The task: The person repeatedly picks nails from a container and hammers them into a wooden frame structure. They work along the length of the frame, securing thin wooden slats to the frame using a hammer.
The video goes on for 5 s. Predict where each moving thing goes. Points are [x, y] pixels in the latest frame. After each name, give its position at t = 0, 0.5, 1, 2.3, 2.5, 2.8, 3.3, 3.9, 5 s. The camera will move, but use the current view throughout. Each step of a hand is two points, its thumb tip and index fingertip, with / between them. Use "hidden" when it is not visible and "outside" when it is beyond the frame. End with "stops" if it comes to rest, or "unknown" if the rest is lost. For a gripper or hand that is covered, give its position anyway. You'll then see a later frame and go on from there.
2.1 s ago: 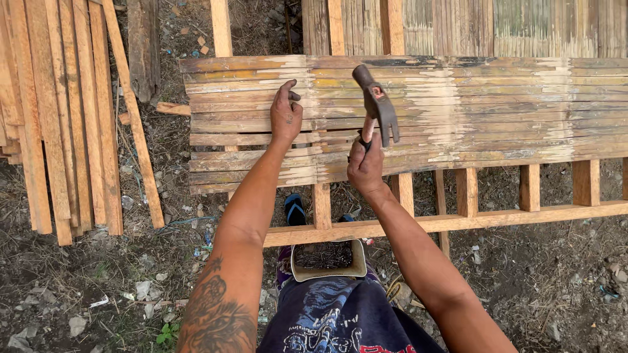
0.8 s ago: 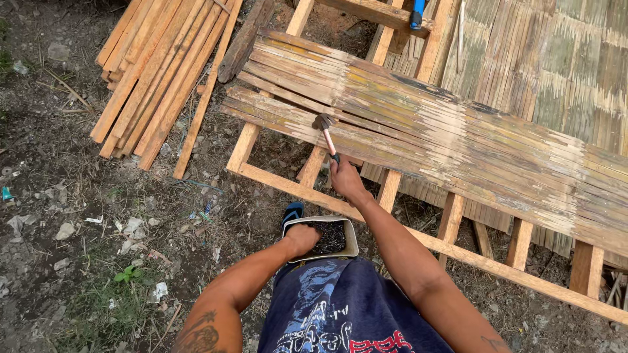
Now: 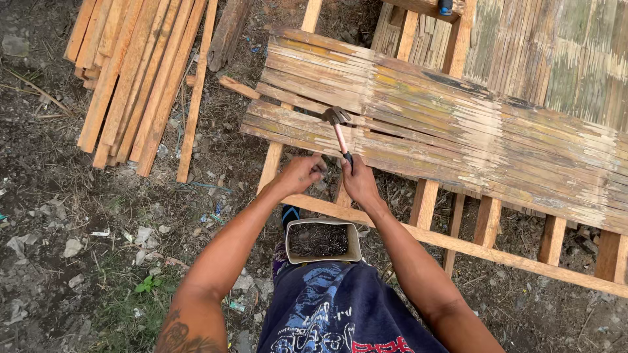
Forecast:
claw hammer with pinkish handle and black grip: [341, 137] [330, 90] [323, 84] [334, 70] [353, 108] [349, 104] [369, 163] [389, 193] [447, 171]
small dark nail: [322, 170] [300, 77] [303, 84] hidden hidden hidden hidden hidden hidden
left hand: [319, 176]/[323, 169] [302, 81]/[300, 76] [304, 87]/[301, 82] [292, 83]/[280, 89] [292, 79]/[280, 85] [290, 84]/[277, 71] [337, 220]/[337, 217] [342, 251]/[338, 252] [423, 141]/[424, 136]
right hand: [343, 160]/[348, 163] [331, 119]/[336, 122] [324, 112]/[327, 115] [337, 105]/[342, 113] [338, 103]/[341, 105] [347, 131]/[351, 138] [371, 184]/[374, 189] [391, 215]/[394, 216] [438, 191]/[434, 198]

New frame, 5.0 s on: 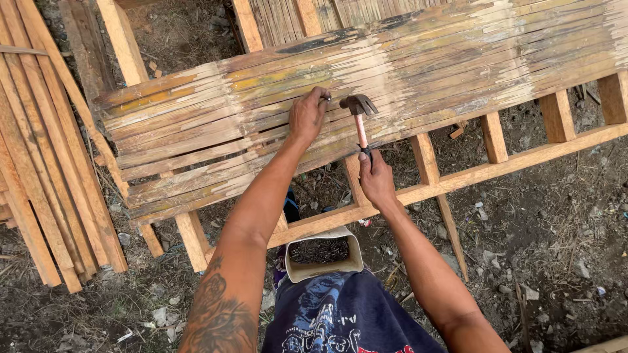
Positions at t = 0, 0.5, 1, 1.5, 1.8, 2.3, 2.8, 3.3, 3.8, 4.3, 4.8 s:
claw hammer with pinkish handle and black grip: [360, 126] [352, 105] [359, 77] [379, 111] [354, 98] [325, 142] [299, 160] [302, 158] [300, 155] [289, 137] [273, 117]
small dark nail: hidden hidden hidden hidden hidden hidden hidden hidden hidden [251, 121] [252, 103]
left hand: [325, 105]/[324, 99] [330, 95]/[329, 86] [313, 93]/[291, 67] [311, 95]/[289, 70] [301, 100]/[289, 75] [319, 240]/[319, 235] [314, 234]/[312, 236] [313, 233]/[311, 234] [317, 239]/[321, 232] [250, 126]/[247, 119] [250, 108]/[249, 101]
right hand: [362, 152]/[364, 157] [358, 132]/[364, 137] [362, 113]/[366, 118] [367, 129]/[367, 120] [357, 132]/[361, 134] [335, 162]/[339, 159] [313, 177]/[322, 173] [313, 179]/[322, 177] [312, 177]/[322, 179] [298, 161]/[307, 162] [279, 140]/[287, 141]

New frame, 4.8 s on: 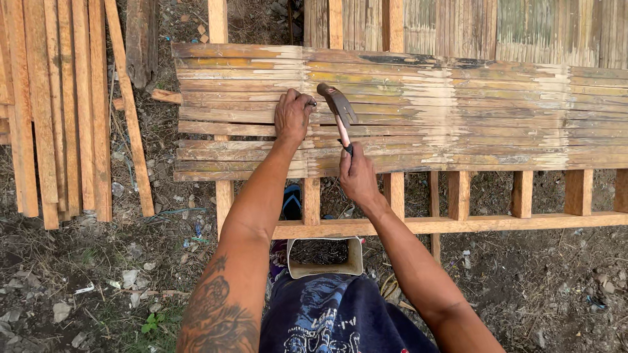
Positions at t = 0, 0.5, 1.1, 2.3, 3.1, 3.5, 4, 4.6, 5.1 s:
claw hammer with pinkish handle and black grip: [341, 124] [336, 111] [381, 82] [322, 160] [288, 145] [269, 127] [251, 110] [247, 110] [259, 105]
small dark nail: [314, 104] [302, 97] hidden hidden hidden hidden hidden hidden hidden
small dark nail: hidden hidden hidden hidden [275, 185] [229, 99] [239, 98] hidden hidden
left hand: [310, 107]/[311, 101] [302, 103]/[299, 99] [300, 105]/[297, 101] [329, 252]/[327, 253] [273, 192]/[278, 182] [227, 104]/[227, 94] [238, 102]/[236, 96] [227, 107]/[227, 93] [226, 109]/[220, 78]
right hand: [341, 147]/[345, 149] [344, 131]/[346, 136] [367, 131]/[368, 130] [333, 184]/[342, 182] [295, 169]/[304, 171] [277, 154]/[288, 161] [264, 136]/[273, 141] [259, 131]/[267, 137] [271, 134]/[279, 138]

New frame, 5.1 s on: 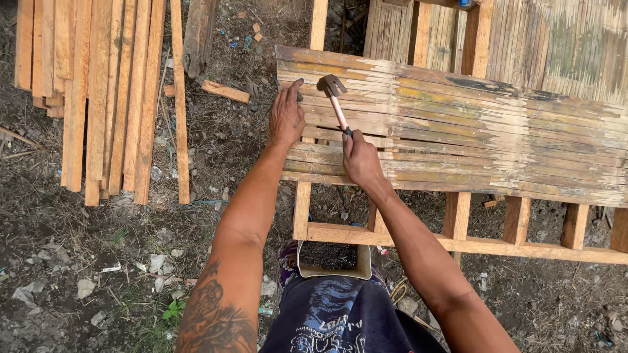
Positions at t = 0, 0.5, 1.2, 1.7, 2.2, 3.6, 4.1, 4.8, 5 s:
claw hammer with pinkish handle and black grip: [338, 109] [354, 128] [414, 197] [480, 208] [497, 181] [524, 177] [487, 160] [433, 188] [429, 188]
small dark nail: hidden hidden hidden [460, 234] [459, 142] hidden hidden hidden hidden
left hand: [295, 107]/[297, 76] [308, 121]/[315, 107] [354, 257]/[351, 257] [458, 240]/[463, 231] [457, 146]/[459, 142] [440, 145]/[433, 117] [441, 141]/[432, 114] [391, 261]/[390, 258] [384, 254]/[382, 255]
right hand: [345, 139]/[350, 144] [360, 153]/[362, 158] [419, 222]/[419, 228] [480, 232]/[474, 237] [494, 213]/[490, 217] [508, 186]/[500, 187] [483, 187]/[477, 193] [439, 211]/[439, 212] [435, 210]/[436, 212]

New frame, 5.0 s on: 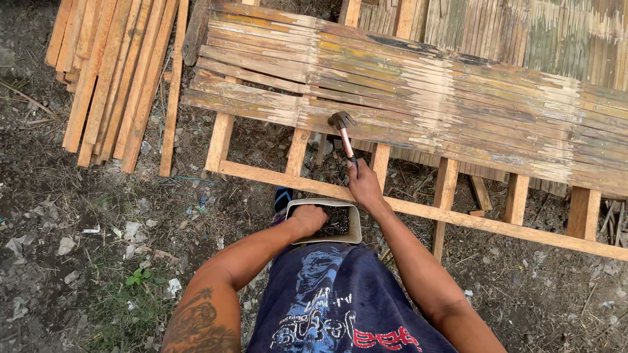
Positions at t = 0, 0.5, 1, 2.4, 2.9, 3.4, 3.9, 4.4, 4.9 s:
claw hammer with pinkish handle and black grip: [345, 140] [336, 124] [336, 95] [340, 103] [311, 120] [301, 160] [288, 124] [272, 91] [260, 74]
small dark nail: hidden [310, 134] [321, 86] hidden hidden hidden hidden hidden hidden
small dark nail: hidden hidden hidden hidden hidden hidden [272, 162] [251, 63] [257, 70]
left hand: [319, 220]/[319, 223] [305, 140]/[318, 127] [319, 90]/[318, 84] [301, 94]/[309, 83] [303, 192]/[308, 190] [313, 223]/[312, 227] [269, 167]/[276, 159] [250, 67]/[249, 61] [255, 75]/[253, 68]
right hand: [350, 162]/[354, 168] [336, 147]/[340, 155] [332, 114]/[333, 119] [335, 124]/[342, 133] [317, 144]/[324, 151] [312, 179]/[318, 179] [294, 148]/[301, 157] [272, 113]/[279, 124] [263, 92]/[270, 98]

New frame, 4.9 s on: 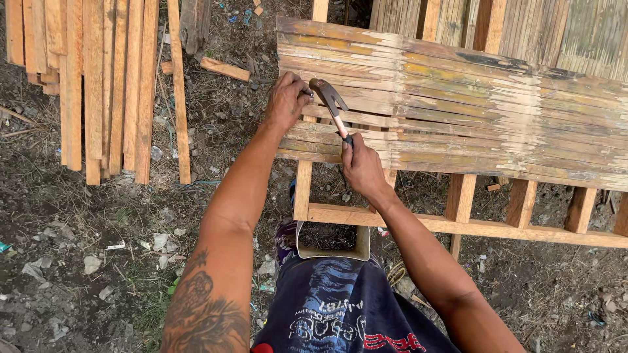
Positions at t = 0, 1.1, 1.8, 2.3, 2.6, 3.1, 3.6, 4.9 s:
claw hammer with pinkish handle and black grip: [337, 116] [352, 97] [334, 118] [338, 99] [340, 122] [345, 118] [399, 165] [482, 201]
left hand: [308, 100]/[306, 93] [292, 64]/[265, 43] [290, 66]/[284, 75] [286, 66]/[283, 75] [287, 66]/[286, 76] [288, 62]/[280, 45] [358, 240]/[354, 233] [434, 249]/[431, 243]
right hand: [344, 140]/[349, 143] [367, 113]/[372, 122] [350, 135]/[354, 133] [350, 131]/[356, 133] [352, 141]/[361, 142] [355, 145]/[361, 149] [398, 190]/[398, 194] [478, 223]/[472, 226]

